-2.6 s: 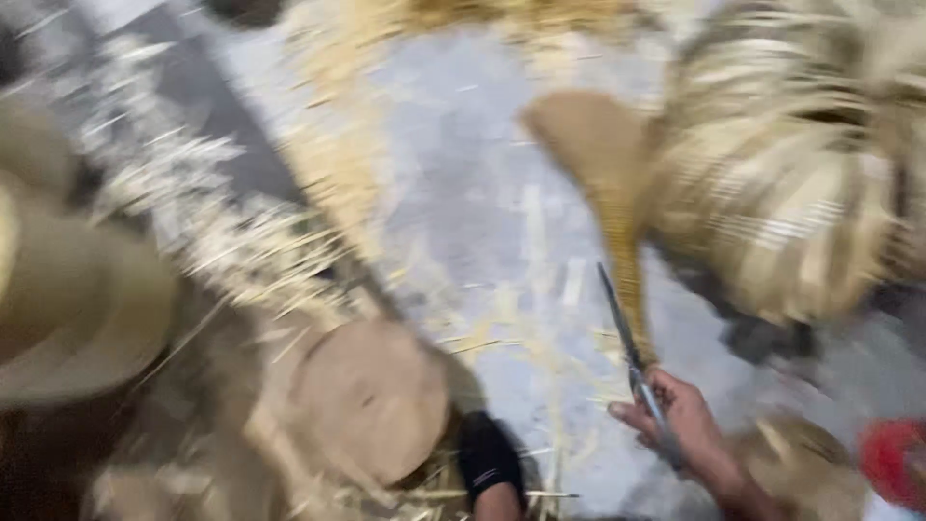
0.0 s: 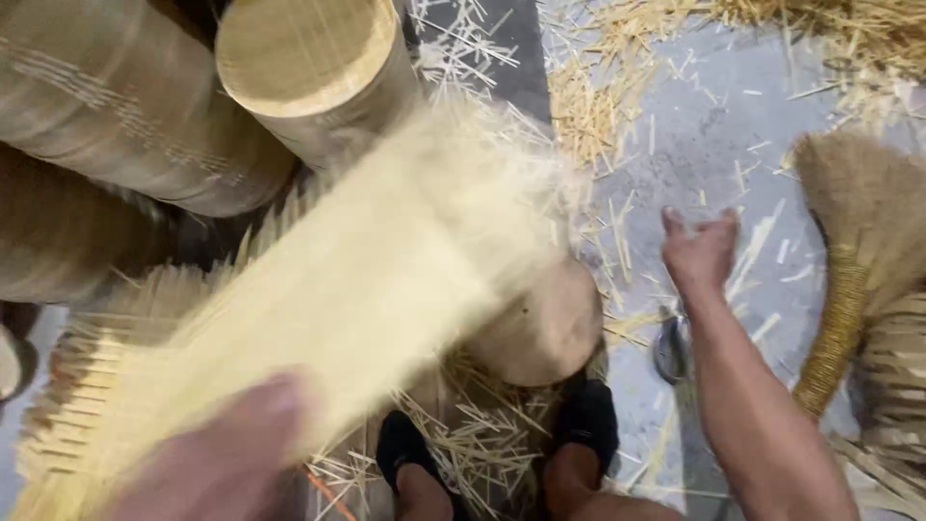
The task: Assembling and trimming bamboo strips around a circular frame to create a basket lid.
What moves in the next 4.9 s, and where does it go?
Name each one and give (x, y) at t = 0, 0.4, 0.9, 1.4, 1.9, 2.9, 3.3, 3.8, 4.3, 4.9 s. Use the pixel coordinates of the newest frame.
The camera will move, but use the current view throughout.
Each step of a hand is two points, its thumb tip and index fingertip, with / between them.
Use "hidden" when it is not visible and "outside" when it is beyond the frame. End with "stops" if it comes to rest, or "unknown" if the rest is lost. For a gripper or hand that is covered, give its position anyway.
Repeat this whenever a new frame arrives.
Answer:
woven bamboo mat: (333, 297) (532, 330) (542, 329) (544, 328) (545, 329) (538, 307) stops
thin bamboo hoop: hidden hidden hidden hidden hidden outside outside outside (676, 496) outside
small bunch of bamboo hoops: (886, 480) (886, 480) (886, 480) (886, 480) (886, 480) outside outside outside stops
left hand: outside/(299, 474) (512, 441)/(523, 391) (504, 367)/(465, 324) (509, 368)/(469, 327) (505, 370)/(467, 330) (525, 380)/(562, 337) (531, 394)/(556, 332) (623, 353)/(604, 309) (566, 336)/(594, 355) (518, 318)/(545, 397)
right hand: (672, 214)/(721, 215) (620, 346)/(620, 327) (596, 357)/(624, 334) (588, 362)/(616, 333) (589, 363)/(615, 335) outside outside outside (601, 378)/(604, 347) (546, 402)/(540, 383)

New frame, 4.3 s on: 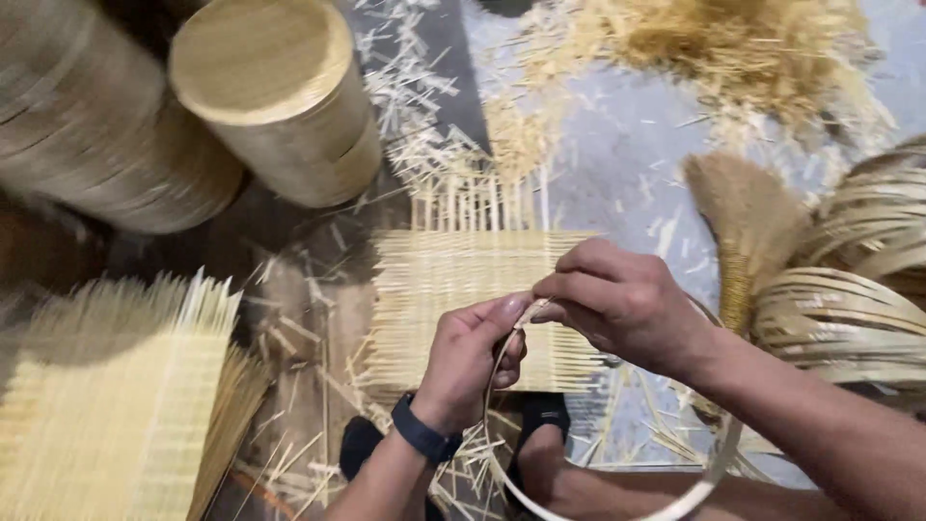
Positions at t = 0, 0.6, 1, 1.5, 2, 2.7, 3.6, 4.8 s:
thin bamboo hoop: (611, 412) (590, 447) (524, 285) (507, 314) (472, 316) (470, 316) (479, 303) (480, 304)
left hand: (511, 294)/(535, 311) (468, 287)/(496, 360) (392, 275)/(417, 287) (397, 268)/(405, 291) (401, 313)/(396, 304) (399, 309)/(392, 302) (448, 256)/(441, 245) (465, 238)/(454, 254)
right hand: (542, 317)/(542, 289) (497, 358)/(491, 337) (653, 274)/(606, 287) (620, 276)/(579, 286) (534, 307)/(540, 291) (534, 310)/(542, 305) (455, 373)/(464, 309) (504, 239)/(504, 248)

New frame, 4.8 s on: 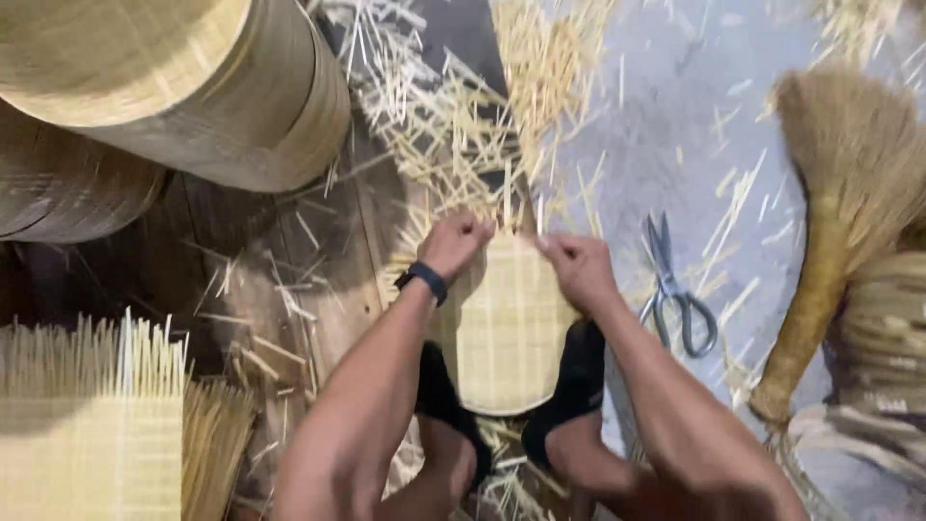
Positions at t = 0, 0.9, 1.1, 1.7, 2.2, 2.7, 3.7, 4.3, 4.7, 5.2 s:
metal scissors: (670, 289) (670, 289) (657, 292) (669, 348) (569, 391) (597, 343) (618, 316) (617, 305) (612, 305) (602, 309)
woven bamboo mat: (509, 318) (521, 372) (528, 331) (507, 370) (482, 372) (491, 366) (502, 347) (503, 347) (505, 354) (494, 350)
thin bamboo hoop: (509, 326) (505, 321) (501, 318) (491, 355) (481, 364) (486, 361) (502, 353) (503, 346) (506, 359) (494, 357)
round wooden mold: hidden hidden (501, 316) (495, 350) (484, 359) (495, 360) (507, 357) (508, 351) (509, 362) (494, 362)
left hand: (490, 236)/(475, 253) (498, 316)/(452, 308) (485, 374)/(483, 378) (523, 377)/(479, 305) (552, 386)/(466, 315) (518, 380)/(487, 315) (520, 402)/(516, 321) (548, 376)/(513, 319) (534, 407)/(525, 338) (528, 350)/(442, 325)
right hand: (541, 241)/(541, 249) (781, 382)/(772, 383) (650, 355)/(661, 342) (661, 379)/(660, 360) (558, 382)/(566, 406) (592, 363)/(620, 331) (635, 328)/(644, 316) (633, 327)/(646, 310) (630, 323)/(639, 306) (604, 337)/(639, 310)

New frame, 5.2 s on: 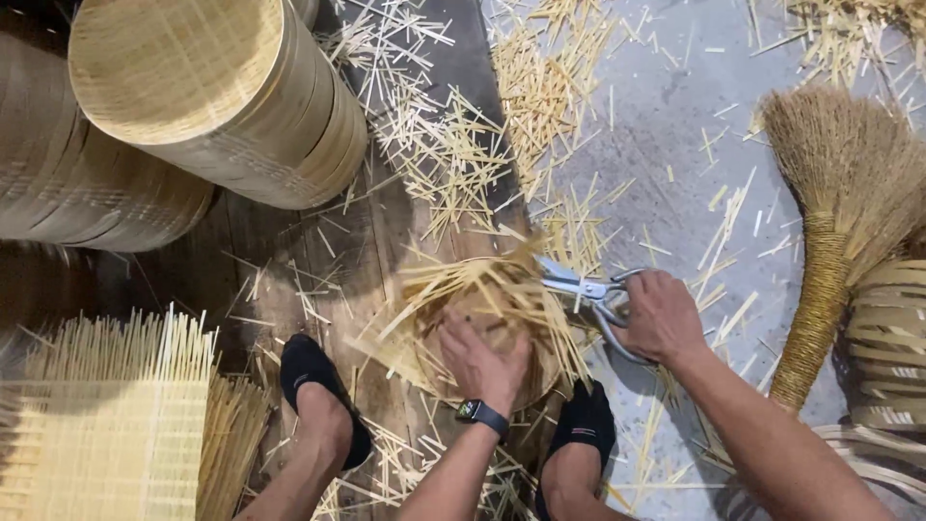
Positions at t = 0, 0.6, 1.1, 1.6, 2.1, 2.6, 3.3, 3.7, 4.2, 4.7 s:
metal scissors: (593, 292) (576, 291) (607, 295) (595, 289) (583, 296) (601, 310) (598, 302) (683, 278) (673, 281) (673, 281)
woven bamboo mat: (485, 326) (491, 330) (494, 336) (494, 336) (492, 341) (491, 349) (486, 349) (488, 354) stops
thin bamboo hoop: (489, 336) (497, 341) (494, 343) (494, 342) (492, 344) (491, 352) (486, 349) (488, 354) stops
round wooden mold: (489, 340) (497, 341) (497, 345) (497, 344) (492, 347) (492, 353) (486, 351) (491, 357) stops
left hand: (521, 330)/(442, 307) (531, 358)/(458, 306) (506, 369)/(473, 292) (524, 366)/(502, 292) (539, 366)/(513, 311) (519, 402)/(526, 335) (504, 410)/(518, 360) (496, 318)/(454, 275) (501, 271)/(490, 272) (419, 329)/(417, 334)
right hand: (596, 319)/(630, 293) (602, 312)/(621, 294) (620, 303)/(635, 306) (613, 318)/(618, 296) (600, 319)/(610, 288) (611, 321)/(619, 302) (607, 322)/(615, 304) (672, 319)/(707, 320) (549, 335)/(559, 341) (563, 361)/(561, 365)

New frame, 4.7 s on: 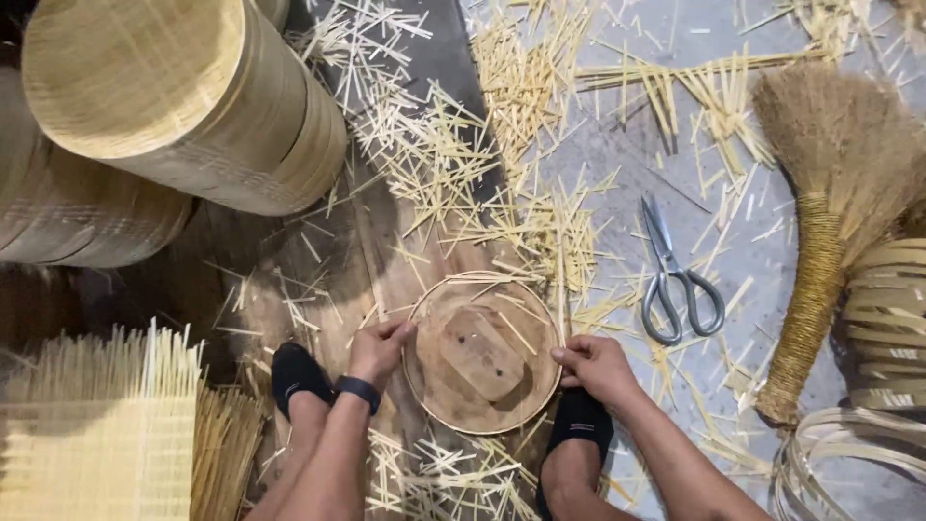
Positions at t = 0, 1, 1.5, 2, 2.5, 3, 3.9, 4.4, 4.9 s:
woven bamboo mat: (482, 352) (471, 342) (456, 328) (437, 326) (378, 314) (432, 323) (60, 36) (102, 45) (102, 45)
woven bamboo mat: (98, 452) (98, 452) (98, 452) (98, 452) (98, 452) (98, 452) (98, 452) (98, 452) (118, 476)
thin bamboo hoop: (482, 352) (471, 342) (456, 328) (437, 326) (378, 314) (432, 323) (60, 36) (102, 45) (102, 45)
round wooden mold: (482, 353) (471, 340) (460, 324) (528, 355) (496, 315) (486, 310) (473, 303) stops
left hand: (411, 325)/(409, 329) (445, 389)/(453, 381) (412, 391)/(407, 385) (384, 340)/(377, 315) (260, 294)/(278, 293) (470, 353)/(459, 327) (103, 154)/(124, 141) (155, 167)/(80, 111) (194, 495)/(148, 492)
right hand: (556, 352)/(555, 355) (532, 372)/(526, 377) (506, 367)/(537, 319) (576, 361)/(567, 341) (547, 326)/(509, 312) (545, 354)/(520, 361) (567, 349)/(544, 349) (570, 349)/(547, 347) (562, 358)/(538, 359)

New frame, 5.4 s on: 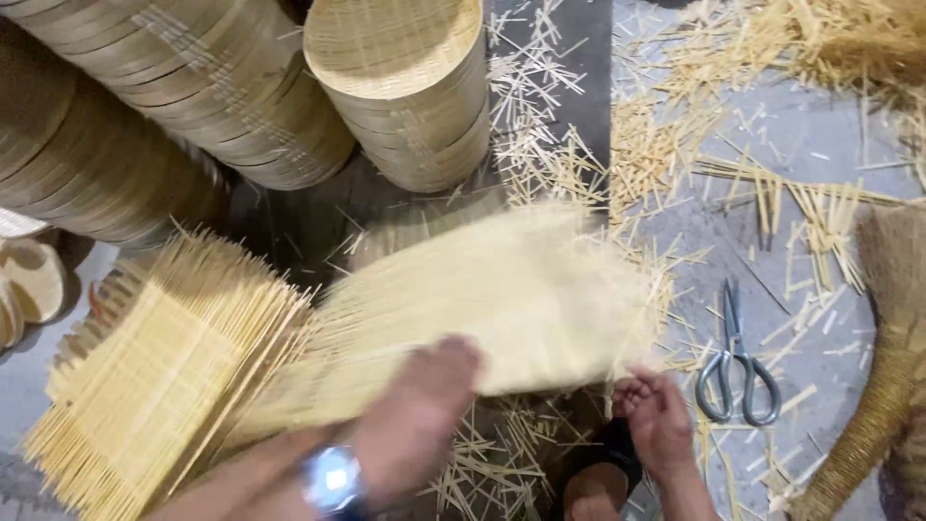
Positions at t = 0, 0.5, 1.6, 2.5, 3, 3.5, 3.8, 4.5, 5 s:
woven bamboo mat: (463, 311) (551, 334) (549, 322) (560, 329) stops
thin bamboo hoop: hidden hidden hidden outside (662, 322) (591, 375) (567, 307) (551, 321) (572, 238)
left hand: (427, 406)/(476, 353) (537, 391)/(514, 366) (529, 393)/(551, 340) (540, 371)/(564, 346) (540, 251)/(566, 266) (499, 268)/(499, 291) (468, 262)/(481, 269) (479, 302)/(477, 293) (504, 311)/(474, 259)
right hand: (669, 375)/(631, 369) (692, 357)/(676, 362) (601, 365)/(628, 342) outside (748, 470)/(746, 414) (686, 315)/(671, 298) (679, 316)/(680, 296) (626, 336)/(636, 331) (631, 310)/(630, 315)

